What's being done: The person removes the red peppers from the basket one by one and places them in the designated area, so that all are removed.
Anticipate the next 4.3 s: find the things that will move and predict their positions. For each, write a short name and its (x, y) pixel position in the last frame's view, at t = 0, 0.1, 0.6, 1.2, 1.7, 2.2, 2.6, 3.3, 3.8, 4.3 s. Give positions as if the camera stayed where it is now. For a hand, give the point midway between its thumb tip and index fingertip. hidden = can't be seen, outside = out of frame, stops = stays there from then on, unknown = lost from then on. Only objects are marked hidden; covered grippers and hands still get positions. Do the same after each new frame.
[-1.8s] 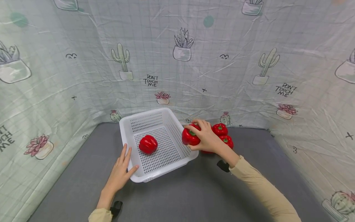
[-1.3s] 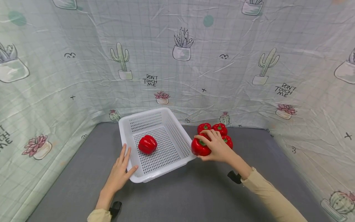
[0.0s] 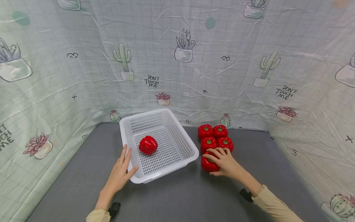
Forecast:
right hand: (206, 166) (206, 166) (205, 167) (206, 166) (206, 166) (204, 164) (199, 154) (185, 144) (164, 134) (147, 125)

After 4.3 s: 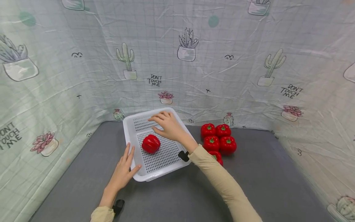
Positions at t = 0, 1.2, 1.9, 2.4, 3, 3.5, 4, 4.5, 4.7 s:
right hand: (149, 124) (143, 136) (144, 142) (144, 145) (147, 149) stops

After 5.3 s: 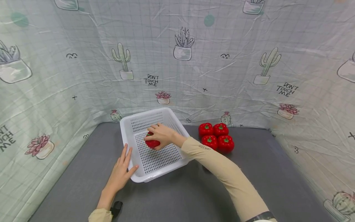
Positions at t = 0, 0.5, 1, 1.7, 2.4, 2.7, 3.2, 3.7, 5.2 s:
red bell pepper: (153, 140) (156, 143) (164, 145) (185, 148) (209, 150) (220, 153) (230, 154) (232, 156) hidden
right hand: (148, 145) (151, 149) (159, 152) (178, 151) (203, 149) (215, 151) (225, 153) (226, 157) unknown

